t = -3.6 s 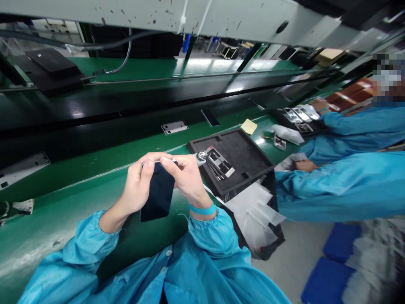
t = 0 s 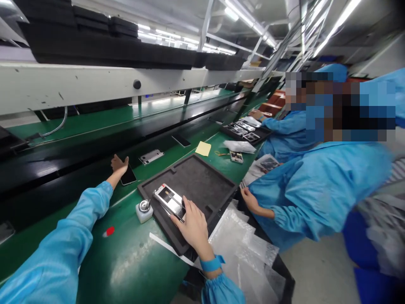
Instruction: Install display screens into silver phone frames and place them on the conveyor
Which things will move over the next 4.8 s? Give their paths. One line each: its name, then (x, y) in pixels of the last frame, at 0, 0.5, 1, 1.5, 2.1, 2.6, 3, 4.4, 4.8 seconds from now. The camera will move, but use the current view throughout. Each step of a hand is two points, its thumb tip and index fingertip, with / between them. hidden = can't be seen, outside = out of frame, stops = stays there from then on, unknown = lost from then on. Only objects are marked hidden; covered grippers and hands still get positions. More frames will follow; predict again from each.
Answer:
silver phone frame: (151, 156) (157, 156) (111, 192) (98, 225) (114, 236) (131, 222) (101, 194) (82, 254) (75, 256)
phone display screen: (171, 201) (174, 203) (175, 206) (166, 201) outside outside outside hidden outside
left hand: (134, 152)/(129, 148) (155, 160)/(152, 153) (57, 182)/(83, 173) outside outside/(55, 213) (38, 295)/(68, 224) outside/(32, 205) outside unknown
right hand: (174, 214)/(183, 198) (180, 216)/(187, 202) (177, 214)/(188, 204) (167, 210)/(183, 216) (34, 247)/(57, 228) (18, 246)/(40, 225) (74, 230)/(87, 233) unknown

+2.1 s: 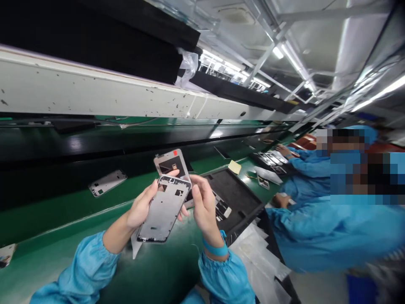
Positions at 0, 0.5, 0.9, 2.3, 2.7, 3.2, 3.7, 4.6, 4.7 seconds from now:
silver phone frame: (163, 209) (185, 205) (167, 176) (161, 203) (163, 201) (163, 202) (150, 190) (166, 188) (163, 186)
phone display screen: (173, 167) (189, 177) (163, 154) hidden (201, 185) (203, 191) (189, 196) (177, 195) (178, 199)
left hand: (158, 179)/(179, 172) (188, 212)/(191, 181) (166, 183)/(168, 163) (141, 168)/(176, 172) (141, 168)/(172, 169) (138, 167)/(169, 169) (129, 156)/(153, 150) (150, 176)/(149, 160) (148, 174)/(146, 158)
right hand: (193, 184)/(184, 181) (204, 179)/(195, 174) (193, 186)/(192, 192) unknown

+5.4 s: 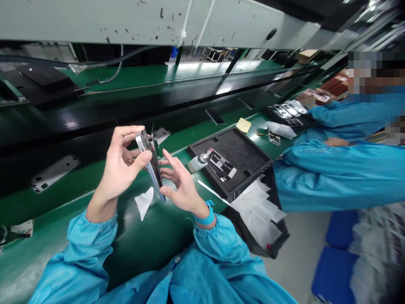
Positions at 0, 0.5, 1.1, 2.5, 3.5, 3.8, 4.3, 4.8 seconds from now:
silver phone frame: (150, 165) (147, 166) (167, 191) (140, 163) (153, 172) (165, 184) (158, 151) (182, 127)
phone display screen: (156, 160) (149, 164) (167, 191) (140, 163) (153, 172) (165, 184) (158, 150) (182, 127)
phone display screen: (222, 164) (222, 164) (222, 164) (222, 164) (222, 164) (222, 164) (222, 164) (214, 159)
left hand: (155, 147)/(143, 132) (139, 135)/(148, 124) (162, 146)/(184, 153) (87, 125)/(122, 125) (122, 127)/(151, 136) (169, 144)/(179, 159) (134, 129)/(149, 128) (176, 104)/(170, 103)
right hand: (158, 192)/(159, 150) (151, 186)/(149, 162) (189, 156)/(174, 175) (156, 187)/(163, 205) (177, 166)/(161, 176) (186, 155)/(174, 172) (237, 157)/(215, 153) (218, 162)/(222, 157)

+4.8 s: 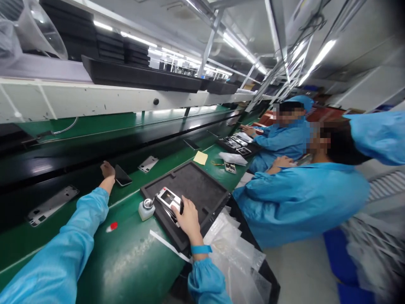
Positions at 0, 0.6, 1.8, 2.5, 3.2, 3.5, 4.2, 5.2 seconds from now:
silver phone frame: (148, 164) (152, 163) (75, 235) (101, 217) (64, 213) (73, 222) (49, 256) (31, 222)
phone display screen: (170, 202) (172, 203) (61, 189) (77, 189) (11, 180) (25, 187) hidden (39, 227)
left hand: (122, 152)/(119, 151) (154, 166)/(149, 160) outside/(67, 189) (76, 232)/(79, 196) outside/(36, 179) outside/(51, 182) outside outside
right hand: (173, 205)/(180, 198) (174, 209)/(180, 199) (69, 221)/(80, 184) (86, 191)/(91, 183) (114, 225)/(116, 231) (112, 225)/(116, 229) unknown

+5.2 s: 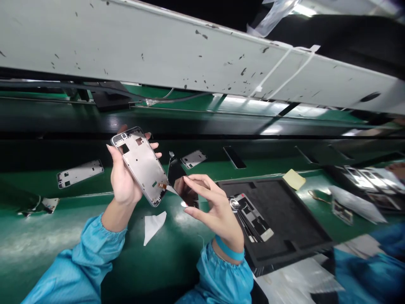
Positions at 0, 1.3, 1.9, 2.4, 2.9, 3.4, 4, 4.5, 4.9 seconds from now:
silver phone frame: (140, 166) (167, 172) (178, 195) (184, 201) (142, 161) (146, 160) (153, 159) (208, 157) (217, 155)
phone display screen: (182, 183) (165, 164) (178, 195) (184, 201) (142, 161) (146, 160) (153, 159) (208, 157) (217, 155)
phone display screen: (254, 217) (254, 217) (254, 217) (254, 217) (254, 217) (254, 217) (254, 217) (253, 208) (240, 205)
left hand: (106, 136)/(131, 122) (170, 154)/(161, 142) (175, 154)/(195, 169) (189, 167)/(199, 175) (97, 125)/(134, 126) (110, 122)/(134, 127) (104, 134)/(135, 129) (211, 129)/(205, 127) (229, 143)/(219, 135)
right hand: (181, 209)/(182, 178) (161, 194)/(164, 159) (208, 173)/(180, 174) (200, 173)/(191, 191) (160, 184)/(164, 203) (145, 189)/(157, 206) (146, 193)/(153, 201) (277, 211)/(264, 208) (245, 216)/(256, 208)

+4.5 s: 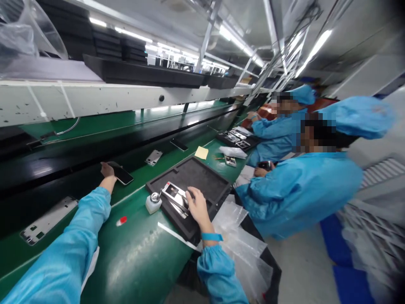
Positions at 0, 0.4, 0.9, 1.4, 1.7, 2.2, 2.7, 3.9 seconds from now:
silver phone frame: (154, 157) (154, 157) (157, 157) (103, 209) (97, 249) (108, 221) (97, 207) (40, 292)
phone display screen: (177, 195) (175, 196) (179, 195) (178, 194) (75, 207) (44, 218) (37, 205) (22, 234)
left hand: (114, 149)/(113, 148) (146, 151)/(138, 148) (157, 157)/(152, 151) (57, 188)/(93, 182) outside/(84, 210) (47, 276)/(46, 222) (11, 262)/(53, 208) outside/(19, 229)
right hand: (185, 190)/(183, 190) (178, 204)/(184, 193) (179, 204)/(188, 195) (176, 189)/(178, 196) (80, 222)/(92, 221) (36, 226)/(53, 204) (83, 217)/(94, 221) (89, 216)/(34, 232)

